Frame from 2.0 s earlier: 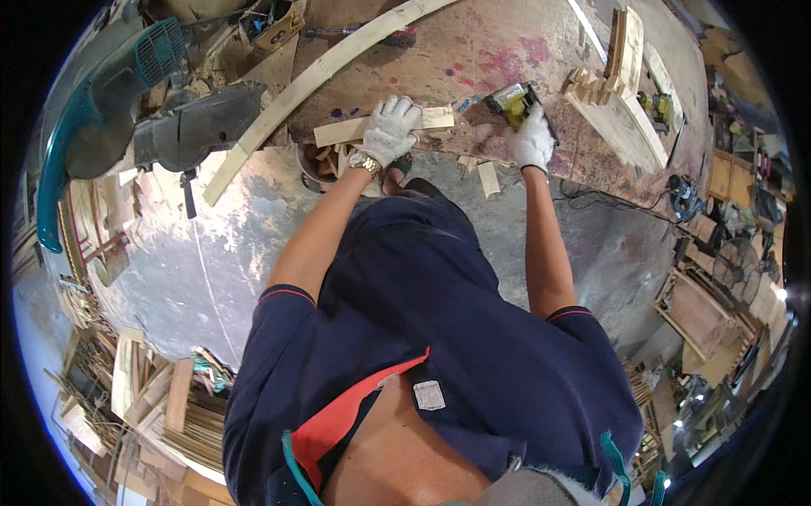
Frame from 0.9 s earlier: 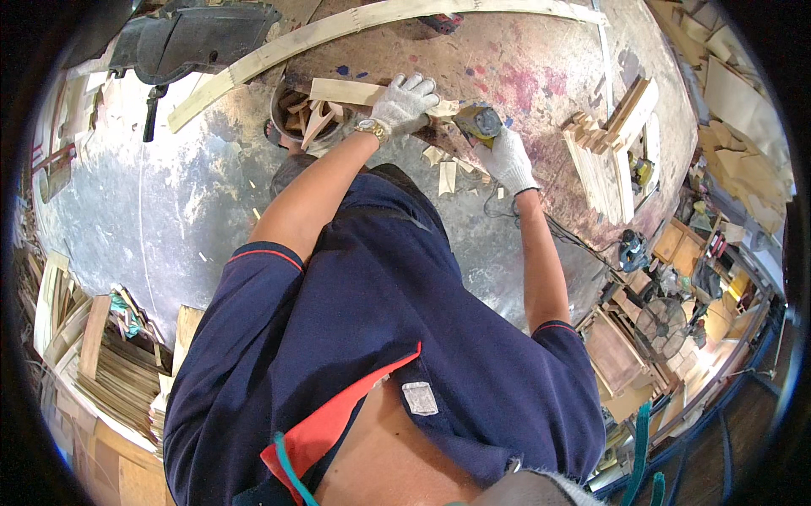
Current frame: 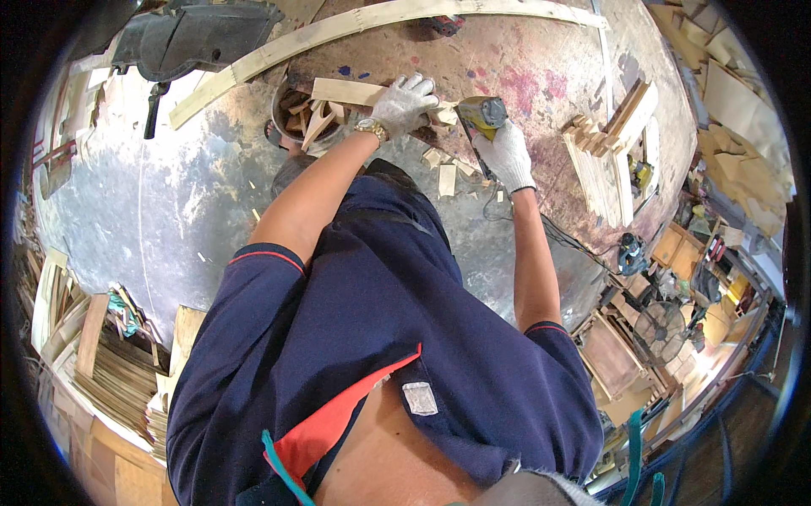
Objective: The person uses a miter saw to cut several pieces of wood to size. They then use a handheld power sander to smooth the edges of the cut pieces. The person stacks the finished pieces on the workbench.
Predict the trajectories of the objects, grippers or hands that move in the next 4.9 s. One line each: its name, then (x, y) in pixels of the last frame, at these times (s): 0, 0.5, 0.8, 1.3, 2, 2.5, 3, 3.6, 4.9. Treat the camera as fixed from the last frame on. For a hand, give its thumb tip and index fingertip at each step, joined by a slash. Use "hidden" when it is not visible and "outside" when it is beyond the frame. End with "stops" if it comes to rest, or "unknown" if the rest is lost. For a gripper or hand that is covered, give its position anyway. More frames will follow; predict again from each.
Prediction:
yellow and black nail gun: (482, 119) (474, 119) (510, 141) (484, 136) (459, 117) (476, 132) (458, 127) (471, 133) (514, 167)
long curved wooden strip: (367, 16) (367, 16) (367, 16) (367, 16) (367, 16) (367, 16) (367, 16) (367, 16) (351, 17)
short wooden slat: (380, 96) (381, 95) (379, 96) (377, 98) (374, 98) (377, 98) (375, 95) (378, 97) (505, 71)
left hand: (421, 121)/(434, 103) (422, 121)/(435, 101) (419, 117)/(428, 103) (425, 108)/(437, 79) (424, 99)/(434, 67) (416, 100)/(434, 67) (416, 97)/(433, 65) (417, 98)/(432, 68) (210, 85)/(205, 91)
right hand: (472, 133)/(483, 121) (467, 131)/(478, 121) (494, 147)/(505, 139) (473, 144)/(484, 136) (451, 130)/(465, 117) (464, 145)/(475, 133) (451, 143)/(463, 131) (457, 147)/(469, 134) (501, 92)/(488, 86)

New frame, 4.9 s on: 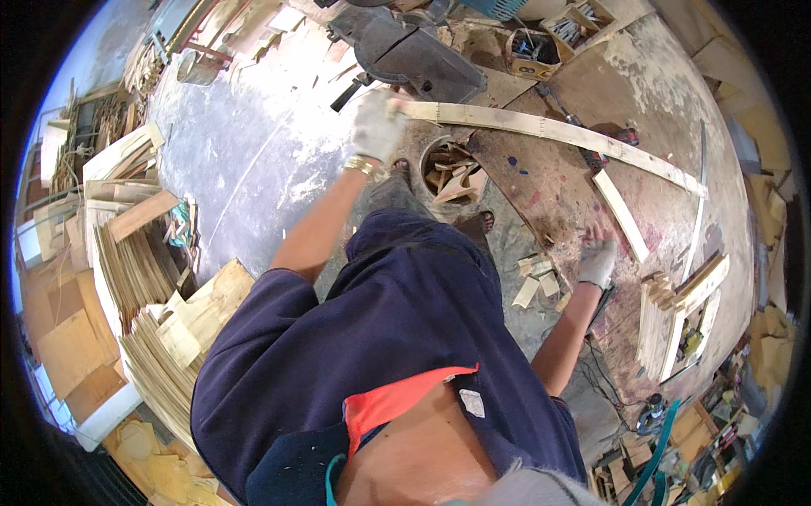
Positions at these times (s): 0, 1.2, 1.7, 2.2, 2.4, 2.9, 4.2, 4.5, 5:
miter saw with teal handle: hidden outside outside outside outside outside (429, 60) (428, 56) (431, 62)
long curved wooden strip: (551, 129) (465, 116) (494, 105) (488, 109) (490, 107) (492, 104) (461, 95) (464, 95) (474, 98)
left hand: (408, 108)/(399, 109) (340, 92)/(342, 67) (378, 38)/(381, 29) (384, 37)/(384, 26) (385, 38)/(386, 28) stops
right hand: (610, 230)/(601, 221) (512, 136)/(502, 120) (523, 138)/(517, 139) (516, 135)/(507, 144) (513, 134)/(504, 146) outside (384, 127)/(406, 129) (382, 120)/(403, 122) (385, 121)/(415, 124)

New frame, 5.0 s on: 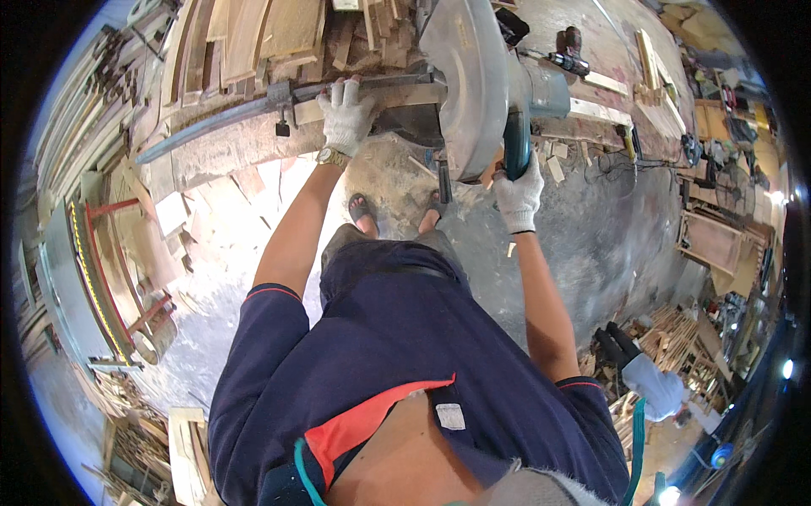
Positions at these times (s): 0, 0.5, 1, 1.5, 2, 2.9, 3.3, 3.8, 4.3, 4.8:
miter saw with teal handle: (497, 99) (579, 66) (576, 48) (576, 48) (576, 48) (576, 48) (540, 61) (506, 97) (501, 101) (492, 97)
long curved wooden strip: (428, 94) (512, 89) (512, 89) (508, 89) (487, 105) (452, 89) (425, 88) (405, 90) stops
short wooden slat: hidden (371, 102) (438, 156) (563, 169) (531, 74) (562, 89) stops
left hand: (379, 110)/(370, 101) (348, 125)/(330, 103) (420, 189)/(411, 173) (480, 106)/(467, 84) (436, 135)/(438, 112) (361, 105)/(328, 83) (365, 106)/(342, 76) (365, 107)/(346, 75) (364, 108)/(347, 76) (357, 107)/(343, 75)
right hand: (499, 170)/(517, 152) (602, 44)/(602, 45) (518, 139)/(499, 147) (593, 188)/(582, 184) (567, 86)/(557, 85) (627, 44)/(606, 27) (574, 75)/(575, 39) (515, 162)/(530, 145) (509, 165)/(524, 149) (502, 162)/(523, 140)

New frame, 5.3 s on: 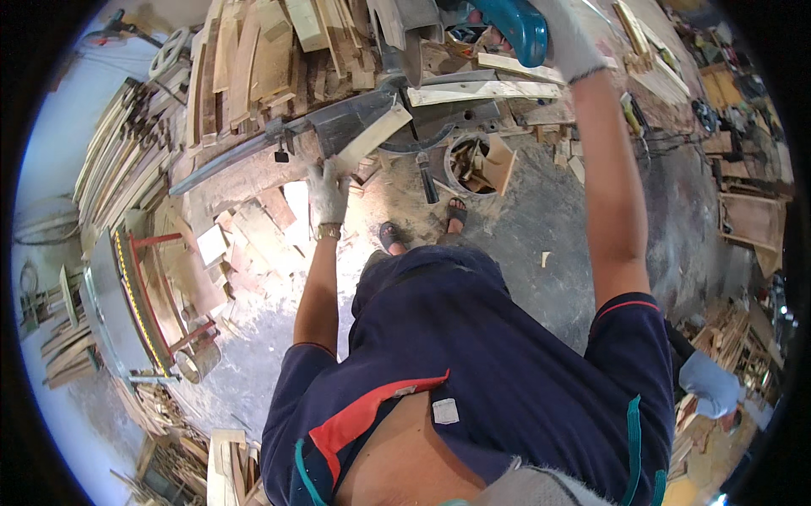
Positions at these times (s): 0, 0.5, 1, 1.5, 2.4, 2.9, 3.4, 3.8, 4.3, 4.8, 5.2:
long curved wooden strip: (484, 91) (484, 91) (470, 96) (491, 147) (508, 174) (500, 182) (492, 181) (470, 180) (439, 145) (384, 113) (385, 121)
short wooden slat: (370, 139) (468, 147) (522, 66) stops
left hand: (344, 175)/(332, 156) (430, 192)/(412, 166) (422, 190)/(403, 175) (401, 188)/(397, 190) (423, 205)/(415, 190) (426, 208)/(411, 206) (406, 188)/(409, 195) (368, 172)/(389, 173) (382, 170)/(371, 149) (334, 136)/(317, 124) (343, 151)/(323, 129)
right hand: outside (497, 129)/(488, 130) (515, 94)/(509, 101) (520, 122)/(514, 129) (512, 163)/(508, 170) (518, 165)/(514, 172) (520, 162)/(514, 168) (518, 157)/(515, 167) (467, 141)/(460, 144) (499, 164)/(494, 165) (488, 183)/(482, 183)

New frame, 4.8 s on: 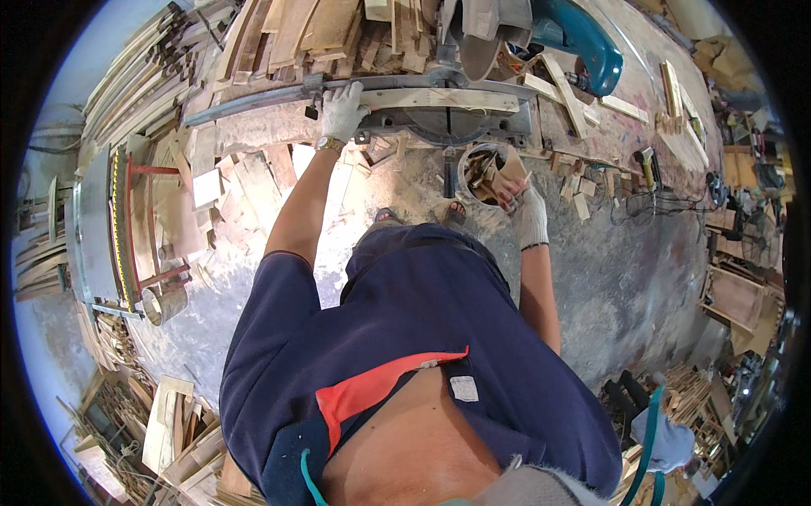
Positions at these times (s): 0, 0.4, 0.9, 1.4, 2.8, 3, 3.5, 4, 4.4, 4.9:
miter saw with teal handle: (551, 38) (551, 38) (551, 38) (551, 38) (507, 92) (508, 98) (504, 91) (500, 92) (526, 56) (590, 64)
long curved wooden strip: (428, 99) (430, 107) (526, 228) (425, 170) (411, 97) (411, 98) (408, 100) (408, 99) (415, 98) (352, 242)
left hand: (371, 106)/(359, 90) (376, 123)/(363, 96) (437, 218)/(429, 198) (386, 184)/(386, 143) (392, 105)/(370, 77) (393, 106)/(371, 77) (391, 109)/(371, 79) (388, 109)/(370, 79) (389, 112)/(362, 76) (363, 266)/(352, 271)
right hand: (521, 180)/(515, 180) (506, 194)/(499, 193) (426, 217)/(433, 196) (475, 195)/(476, 174) (521, 157)/(535, 141) (518, 168)/(534, 154) (515, 172)/(529, 157) (506, 173)/(522, 157) (560, 82)/(557, 59) (490, 115)/(498, 100)

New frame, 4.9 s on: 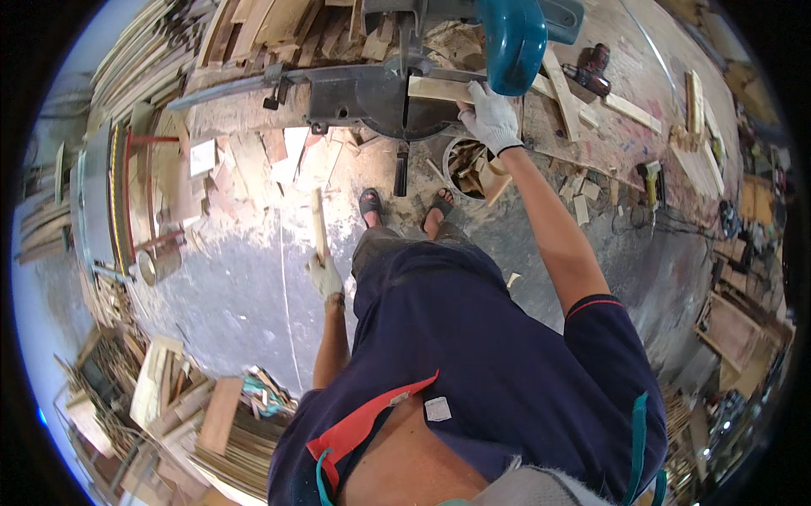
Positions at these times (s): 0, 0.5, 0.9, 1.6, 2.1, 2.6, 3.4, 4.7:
yellow and black nail gun: (651, 183) (651, 183) (651, 183) (640, 166) (681, 188) (670, 174) stops
long curved wooden strip: (319, 228) (396, 334) (419, 298) (593, 168) (620, 158) (609, 157) stops
small wooden offcut: (444, 90) (489, 195) hidden hidden hidden hidden hidden hidden
left hand: (327, 252)/(319, 255) (400, 333)/(408, 340) (430, 315)/(430, 316) (580, 187)/(575, 188) (616, 164)/(615, 142) (629, 172)/(633, 159) (628, 171)/(631, 153) (631, 176)/(632, 151)
right hand: (460, 105)/(471, 90) (508, 206)/(514, 202) (530, 247)/(533, 228) (626, 182)/(640, 152) (673, 192)/(671, 185) (664, 181)/(662, 171) (662, 180)/(660, 173) (664, 185)/(661, 179)

